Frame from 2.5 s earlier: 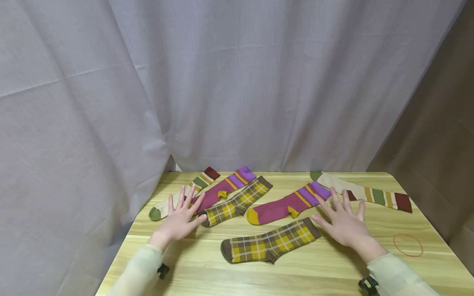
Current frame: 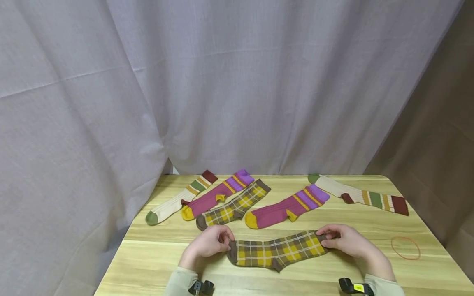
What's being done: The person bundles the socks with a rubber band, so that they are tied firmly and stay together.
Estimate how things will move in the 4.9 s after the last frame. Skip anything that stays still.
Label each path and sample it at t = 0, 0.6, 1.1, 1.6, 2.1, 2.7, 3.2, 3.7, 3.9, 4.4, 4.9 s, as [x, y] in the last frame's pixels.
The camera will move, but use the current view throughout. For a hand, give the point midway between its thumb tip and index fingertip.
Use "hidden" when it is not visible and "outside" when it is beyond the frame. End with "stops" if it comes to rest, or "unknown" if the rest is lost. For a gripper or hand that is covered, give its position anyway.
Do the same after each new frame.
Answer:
left hand: [239, 244] [240, 234] [243, 238] [247, 236] [247, 235] [247, 235] [246, 235] [246, 232] [240, 231] [214, 218] [207, 219]
right hand: [327, 237] [327, 237] [328, 237] [332, 237] [334, 238] [334, 238] [335, 238] [334, 230] [330, 222] [297, 206] [277, 191]

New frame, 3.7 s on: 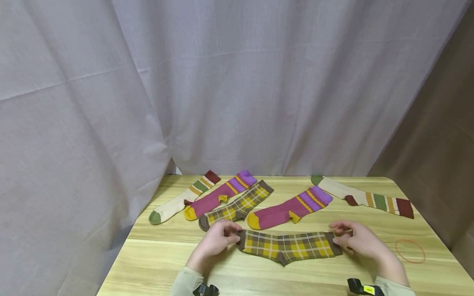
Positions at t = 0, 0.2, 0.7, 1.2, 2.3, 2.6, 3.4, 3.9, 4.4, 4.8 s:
left hand: [249, 233] [243, 232] [217, 218] [210, 219] [213, 220] [215, 221] [214, 220] [210, 215] [208, 211] [207, 208]
right hand: [338, 232] [333, 224] [300, 208] [280, 192] [278, 189] stops

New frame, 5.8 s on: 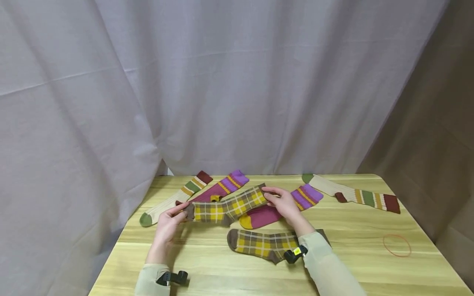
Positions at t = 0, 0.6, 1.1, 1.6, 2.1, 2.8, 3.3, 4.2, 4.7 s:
yellow and brown plaid sock: [226, 210] [230, 211] [249, 224] [259, 230] [274, 239] [277, 242] stops
left hand: [197, 207] [197, 203] [214, 210] [223, 215] [237, 222] [242, 227] stops
right hand: [272, 190] [281, 197] [302, 212] [314, 219] [329, 224] [331, 228] [329, 232] [329, 237] [327, 238]

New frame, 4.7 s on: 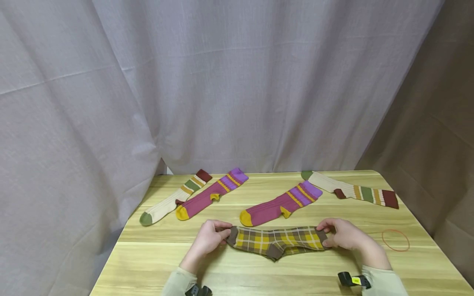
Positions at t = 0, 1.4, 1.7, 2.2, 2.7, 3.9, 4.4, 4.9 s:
left hand: [240, 228] [239, 231] [239, 229] [238, 228] [237, 225] [242, 212] [249, 208] [251, 209]
right hand: [327, 235] [329, 230] [330, 229] [331, 228] [333, 220] [315, 208] [321, 199] [325, 195]

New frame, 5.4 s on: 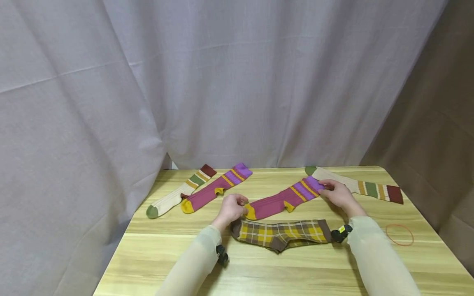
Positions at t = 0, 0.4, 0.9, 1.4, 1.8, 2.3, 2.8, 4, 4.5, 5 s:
pink and purple striped sock: [285, 199] [285, 199] [284, 199] [282, 200] [281, 201] [277, 201] [277, 201] [279, 224] [280, 232] [279, 233]
left hand: [256, 206] [256, 207] [251, 204] [253, 203] [254, 205] [251, 200] [249, 198] [243, 210] [244, 216] [243, 223]
right hand: [326, 186] [325, 184] [325, 186] [323, 189] [321, 192] [319, 193] [323, 187] [330, 206] [331, 217] [329, 223]

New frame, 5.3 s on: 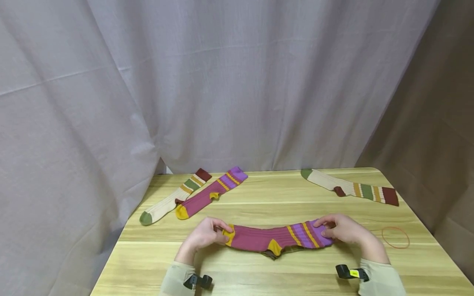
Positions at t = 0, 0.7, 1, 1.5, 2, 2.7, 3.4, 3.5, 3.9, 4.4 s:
pink and purple striped sock: [275, 239] [275, 238] [270, 237] [264, 235] stops
left hand: [239, 235] [238, 232] [236, 228] [230, 226] [234, 227] [234, 223] [236, 200] [236, 197] [232, 185] [232, 185]
right hand: [326, 229] [326, 225] [324, 226] [320, 227] [313, 227] [315, 226] [313, 211] [312, 209] [305, 209] [304, 210]

